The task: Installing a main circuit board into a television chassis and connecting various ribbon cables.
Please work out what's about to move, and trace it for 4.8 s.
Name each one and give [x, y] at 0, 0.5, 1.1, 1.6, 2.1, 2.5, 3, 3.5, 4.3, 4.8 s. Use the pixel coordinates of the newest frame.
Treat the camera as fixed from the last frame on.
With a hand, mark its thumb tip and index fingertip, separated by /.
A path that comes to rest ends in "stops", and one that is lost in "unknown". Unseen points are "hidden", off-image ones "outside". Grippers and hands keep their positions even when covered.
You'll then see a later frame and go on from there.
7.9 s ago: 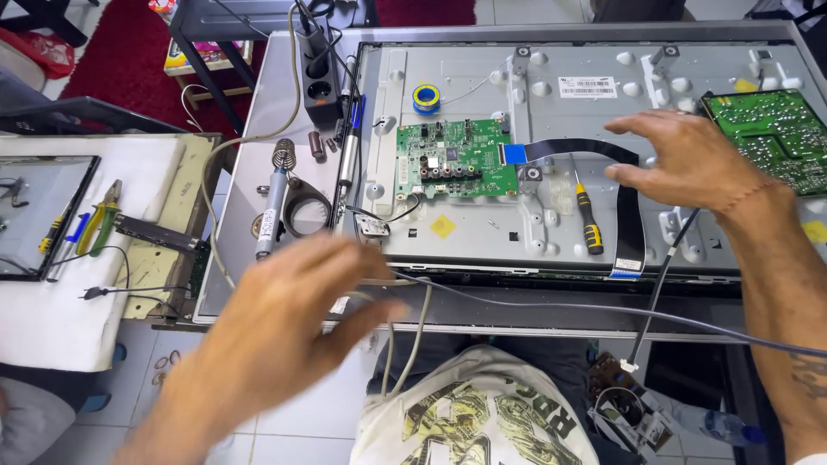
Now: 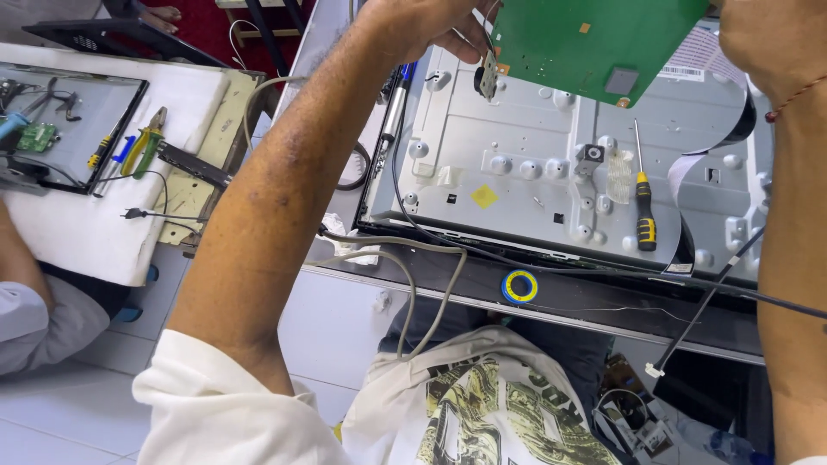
green main circuit board: [588, 36] [580, 31] [580, 42] [552, 42] [522, 67] [504, 85] [502, 100] [502, 116] [492, 112] [481, 116]
small wired joystick button board: [487, 78] [477, 85] [444, 47] [421, 83] [419, 146] [422, 162] [416, 179] [413, 190] [408, 181] [388, 172]
black ribbon cable with blue ends: hidden hidden [712, 136] [703, 138] [694, 140] [686, 141] [688, 155] [687, 154] [681, 153] [672, 153]
left hand: outside/[513, 4] [491, 65]/[475, 59] [471, 9]/[450, 16] [455, 51]/[428, 54] [440, 135]/[435, 110] [428, 141]/[439, 96] [427, 162]/[420, 159] [416, 169]/[414, 171] [416, 164]/[406, 162] [404, 155]/[387, 153]

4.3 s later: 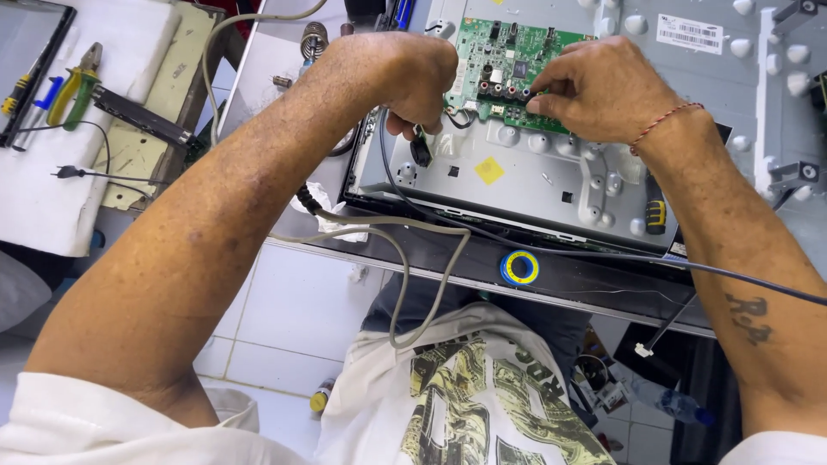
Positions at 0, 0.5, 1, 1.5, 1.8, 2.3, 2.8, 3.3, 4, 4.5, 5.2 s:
green main circuit board: [519, 72] [511, 75] [514, 84] [514, 89] [514, 88] [514, 88] [516, 91] [517, 86] stops
small wired joystick button board: [420, 150] [399, 137] [402, 159] [399, 163] [400, 162] [399, 165] [401, 163] [400, 163] [428, 190] [440, 182] hidden
left hand: [430, 130]/[418, 127] [419, 118]/[399, 115] [417, 137]/[399, 140] [418, 145]/[404, 140] [418, 142]/[402, 144] [418, 147]/[408, 140] [420, 144]/[408, 139] [421, 146]/[407, 143] [456, 172]/[442, 171] [471, 161]/[446, 162] [402, 343]/[395, 344]
right hand: [529, 107]/[534, 91] [535, 96]/[540, 91] [527, 111]/[535, 107] [530, 112]/[537, 110] [528, 111]/[536, 109] [529, 109]/[533, 105] [586, 141]/[581, 127] [583, 140]/[574, 136] [575, 144]/[572, 139] [572, 146]/[574, 137] [573, 143]/[578, 134]

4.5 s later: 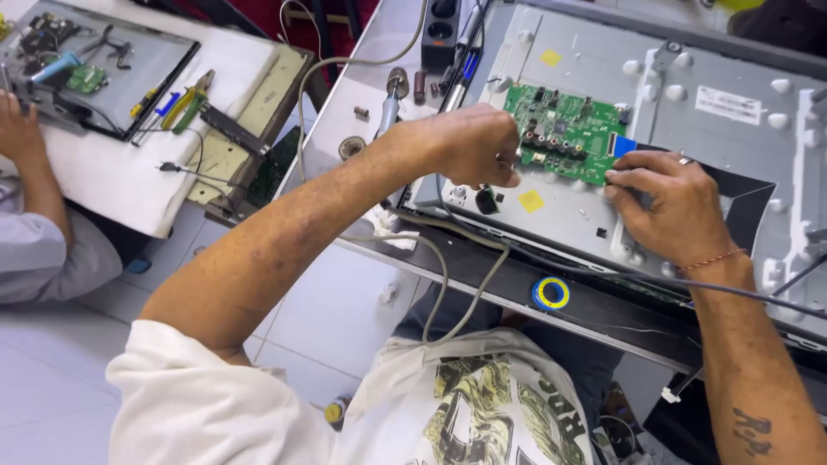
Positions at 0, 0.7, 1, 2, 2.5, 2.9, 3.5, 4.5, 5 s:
small wired joystick button board: [487, 200] hidden hidden [481, 238] [478, 242] [474, 238] [483, 246] [481, 242] [479, 239]
left hand: [516, 186]/[495, 185] [450, 303]/[441, 310] [445, 273]/[449, 266] [472, 252]/[470, 241] [464, 257]/[459, 255] [458, 251]/[458, 245] [477, 258]/[464, 237] [476, 250]/[455, 237] [482, 252]/[460, 241]
right hand: [607, 187]/[609, 180] [608, 186]/[613, 179] [606, 190]/[612, 181] [480, 245]/[484, 230] [487, 238]/[489, 239] [484, 234]/[490, 240] [495, 238]/[503, 253] [495, 237]/[496, 245] [495, 241]/[499, 239]

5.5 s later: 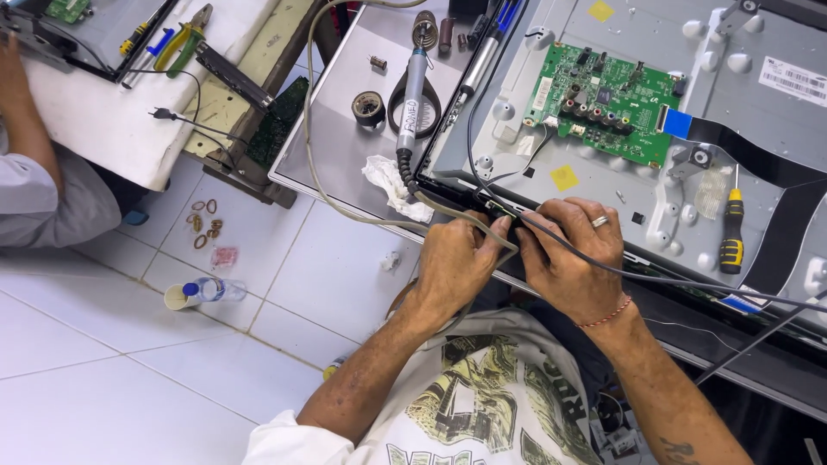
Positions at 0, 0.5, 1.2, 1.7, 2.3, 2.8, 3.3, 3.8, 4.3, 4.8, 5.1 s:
left hand: [506, 224]/[490, 232] [498, 233]/[478, 214] [498, 233]/[480, 217] [487, 230]/[476, 210] [480, 238]/[479, 218] [485, 231]/[479, 215] [490, 228]/[481, 213] [495, 228]/[484, 209] [499, 228]/[490, 207] [492, 223]/[482, 207] [491, 223]/[478, 209]
right hand: [521, 225]/[524, 218] [527, 230]/[529, 224] [520, 220]/[527, 218] [522, 220]/[525, 221] [510, 220]/[509, 217] [512, 213]/[518, 219] [516, 215]/[508, 220] [520, 220]/[526, 220] [526, 215]/[531, 221] [525, 218]/[532, 191] [527, 210]/[529, 201]

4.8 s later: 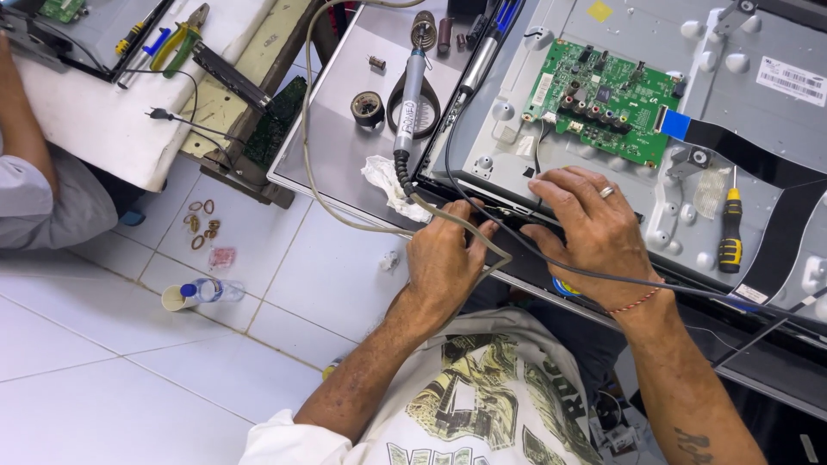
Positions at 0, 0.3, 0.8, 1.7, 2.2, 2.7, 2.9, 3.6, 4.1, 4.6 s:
small wired joystick button board: [499, 213] [503, 211] [501, 214] [504, 212] [524, 217] [513, 218] [506, 215] [497, 210] stops
left hand: [491, 222]/[481, 206] [490, 223]/[477, 208] [485, 225]/[485, 201] [479, 226]/[483, 204] [497, 225]/[506, 230] [502, 224]/[503, 221] [498, 223]/[496, 217] [486, 224]/[486, 208] [490, 225]/[489, 215] [490, 232]/[484, 215]
right hand: [524, 217]/[531, 190] [526, 209]/[528, 200] [521, 214]/[517, 215] [518, 212]/[527, 216] [542, 208]/[549, 206] [541, 206]/[553, 198] [527, 221]/[526, 206] [524, 211]/[512, 213] [521, 214]/[512, 217] [515, 211]/[508, 218]

